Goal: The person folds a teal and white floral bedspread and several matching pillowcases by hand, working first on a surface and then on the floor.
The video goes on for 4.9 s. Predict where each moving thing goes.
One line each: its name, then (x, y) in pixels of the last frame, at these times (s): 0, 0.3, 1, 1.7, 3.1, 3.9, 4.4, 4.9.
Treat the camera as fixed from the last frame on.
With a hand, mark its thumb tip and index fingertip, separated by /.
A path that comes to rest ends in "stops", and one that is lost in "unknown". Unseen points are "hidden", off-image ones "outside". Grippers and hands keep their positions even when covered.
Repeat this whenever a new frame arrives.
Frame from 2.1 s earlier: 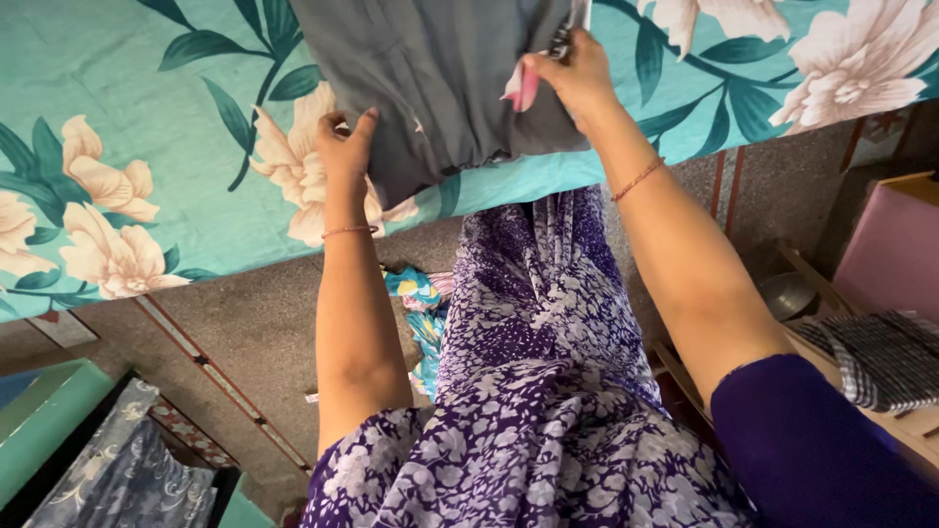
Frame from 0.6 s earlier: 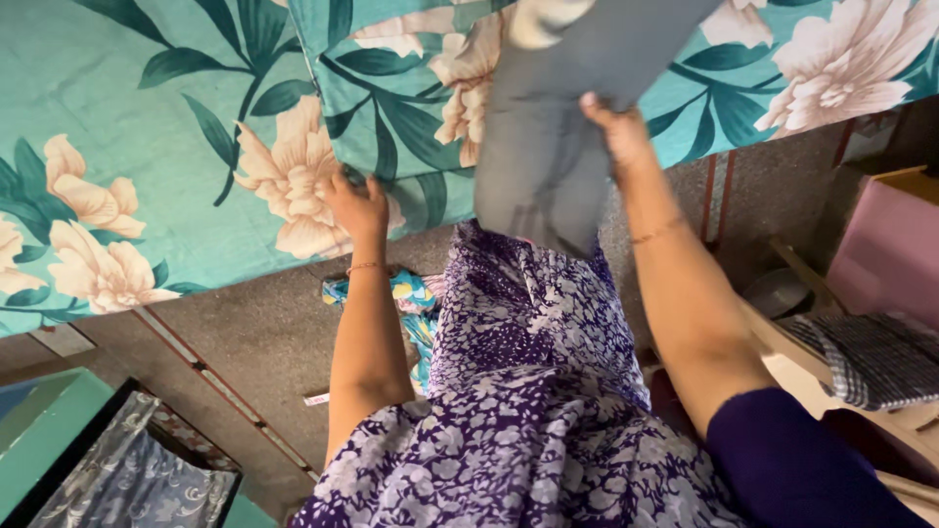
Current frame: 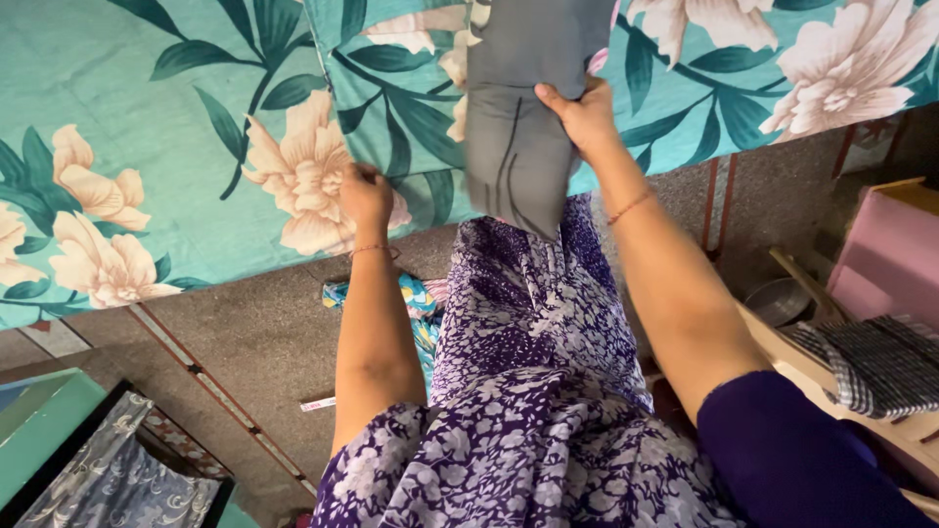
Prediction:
grey cushion with pink flowers: (531, 91) (603, 115) (630, 137) (558, 218) (571, 190) (609, 204) (591, 225) (573, 206)
teal floral cushion cover: (418, 95) (473, 99) (490, 99) (515, 86) (520, 75) (517, 86) (536, 88) (545, 59)
left hand: (376, 174)/(367, 171) (406, 196)/(397, 199) (436, 212)/(425, 203) (473, 97)/(468, 81) (512, 164)/(508, 158) (595, 29)/(593, 9) (629, 193)/(632, 192) (497, 145)/(458, 114)
right hand: (538, 90)/(544, 80) (612, 136)/(624, 120) (637, 195)/(651, 189) (620, 260)/(608, 247) (556, 177)/(570, 166) (525, 176)/(529, 134) (531, 182)/(537, 157) (545, 139)/(558, 124)

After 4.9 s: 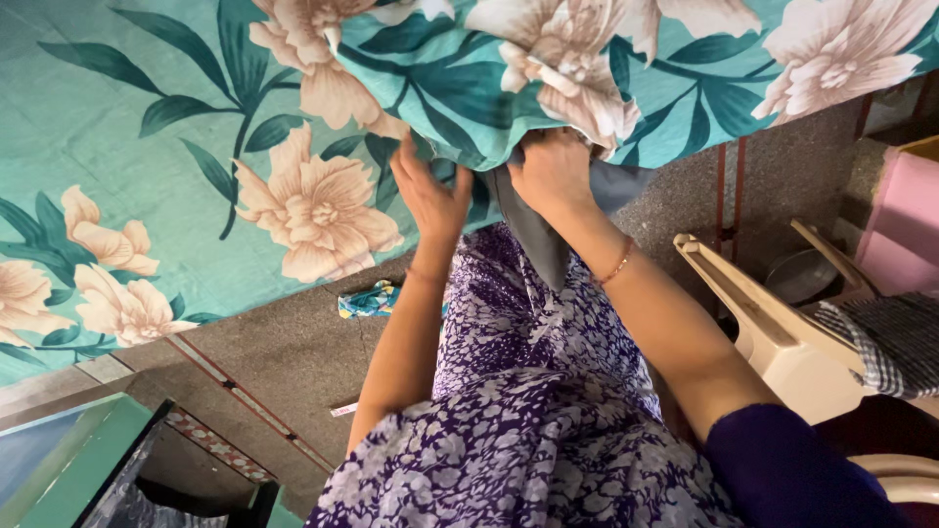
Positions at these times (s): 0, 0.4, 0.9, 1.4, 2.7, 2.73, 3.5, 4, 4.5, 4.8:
grey cushion with pink flowers: (543, 217) (539, 197) (524, 186) (516, 167) (594, 330) (590, 326) outside outside (484, 439) (470, 385)
teal floral cushion cover: (491, 81) (505, 76) (503, 69) (551, 34) (734, 77) (734, 86) (502, 516) outside (623, 200) (553, 99)
left hand: (461, 164)/(417, 138) (436, 175)/(430, 167) (471, 165)/(465, 132) (460, 181)/(457, 181) (369, 209)/(382, 196) (375, 229)/(385, 216) outside unknown
right hand: (509, 154)/(521, 138) (531, 127)/(547, 128) (511, 128)/(530, 120) (537, 93)/(559, 98) (748, 291)/(708, 253) (742, 286)/(700, 250) (646, 504)/(702, 526) (469, 308)/(430, 266) (502, 4)/outside (513, 149)/(484, 74)

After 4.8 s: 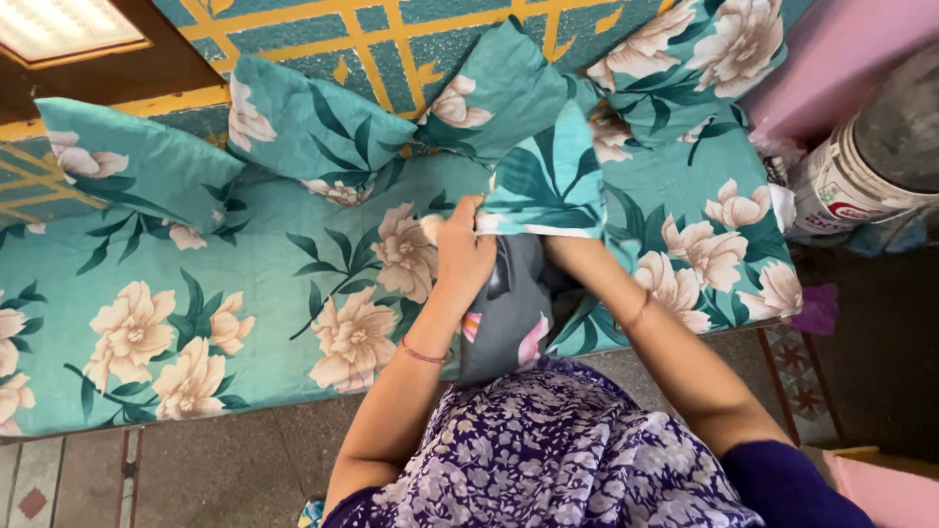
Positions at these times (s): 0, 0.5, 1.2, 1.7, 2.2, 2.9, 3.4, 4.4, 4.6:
grey cushion with pink flowers: (511, 296) (528, 254) (508, 296) (582, 256) (532, 291) (492, 275) (518, 274) (455, 287) (470, 290)
teal floral cushion cover: (546, 194) (500, 165) (455, 207) (557, 186) (556, 215) (481, 242) (494, 244) (441, 253) (465, 269)
left hand: (482, 224)/(483, 198) (512, 177)/(501, 150) (512, 228)/(511, 212) (531, 247)/(530, 215) (518, 249)/(517, 229) (454, 254)/(455, 240) (444, 271)/(423, 245) (413, 267)/(412, 245) (405, 259)/(414, 242)
right hand: (537, 234)/(530, 212) (517, 301)/(530, 242) (510, 271)/(509, 246) (517, 219)/(520, 190) (533, 229)/(535, 206) (496, 261)/(496, 244) (564, 219)/(563, 214) (498, 359)/(502, 329) (559, 385)/(582, 359)

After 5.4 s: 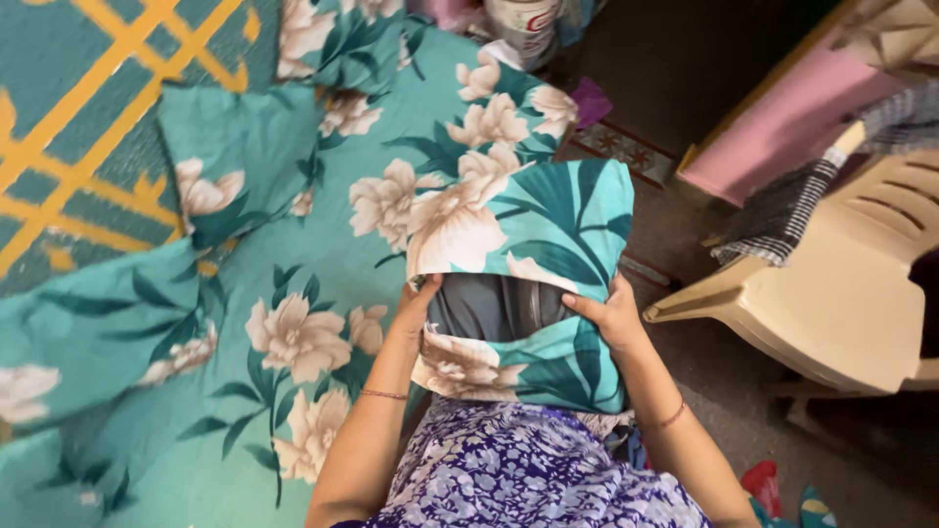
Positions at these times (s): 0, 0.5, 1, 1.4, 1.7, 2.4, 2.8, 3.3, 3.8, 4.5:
grey cushion with pink flowers: (496, 305) hidden hidden hidden hidden hidden hidden hidden hidden (463, 219)
teal floral cushion cover: (521, 286) (488, 224) (468, 225) (470, 218) (465, 230) (450, 247) (461, 254) (461, 257) (445, 215) (471, 230)
left hand: (439, 278)/(432, 263) (458, 199)/(465, 199) (458, 200)/(469, 204) (433, 215)/(447, 221) (368, 226)/(383, 234) (387, 245)/(379, 218) (469, 246)/(473, 224) (426, 173)/(426, 192) (376, 141)/(384, 145) (390, 235)/(388, 241)
right hand: (568, 300)/(579, 260) (492, 268)/(498, 241) (425, 256)/(414, 235) (424, 261)/(417, 237) (500, 271)/(511, 265) (499, 286)/(534, 267) (465, 263)/(469, 236) (526, 240)/(533, 240) (548, 209)/(543, 210) (512, 302)/(514, 303)

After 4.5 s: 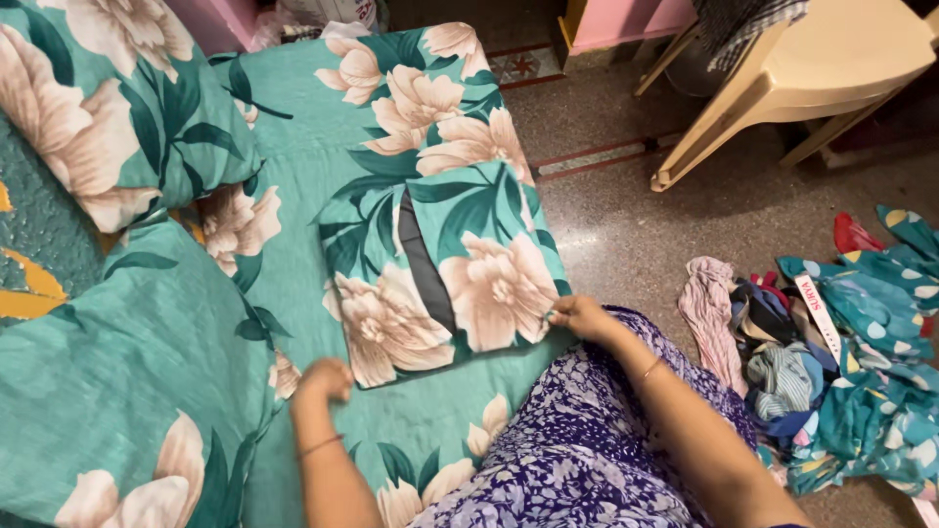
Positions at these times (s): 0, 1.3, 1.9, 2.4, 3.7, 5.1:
grey cushion with pink flowers: (423, 271) (446, 280) (441, 307) (468, 314) (449, 322) (438, 325)
teal floral cushion cover: (440, 276) (457, 291) (447, 261) (461, 316) (463, 322) (467, 313)
left hand: (354, 350)/(356, 356) (455, 326)/(460, 321) (495, 342)/(498, 331) (441, 317)/(439, 306) (427, 337)/(411, 314) (388, 333)/(388, 317)
right hand: (546, 319)/(546, 317) (546, 318)/(578, 284) (536, 189)/(549, 157) (526, 286)/(524, 269) (541, 277)/(539, 263) (450, 363)/(442, 335)

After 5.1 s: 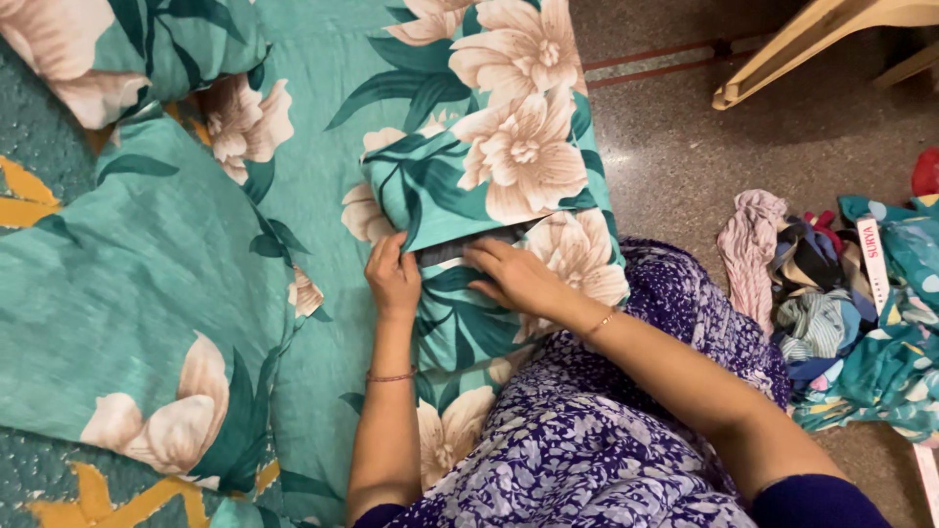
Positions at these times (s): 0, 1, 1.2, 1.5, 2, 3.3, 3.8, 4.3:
grey cushion with pink flowers: (462, 246) (485, 238) (487, 243) (507, 216) hidden hidden hidden hidden
teal floral cushion cover: (496, 235) (485, 242) (488, 246) (486, 237) (482, 251) (475, 249) (484, 256) (475, 252)
left hand: (406, 251)/(406, 234) (454, 274)/(445, 248) (447, 277)/(443, 272) (428, 243)/(424, 243) (438, 264)/(431, 263) (402, 290)/(355, 269) (398, 299)/(376, 269) (412, 275)/(399, 252)
right hand: (474, 288)/(468, 258) (530, 236)/(531, 212) (548, 235)/(550, 220) (558, 213)/(554, 202) (558, 234)/(553, 224) (560, 225)/(562, 210) (593, 219)/(596, 210) (568, 215)/(555, 216)

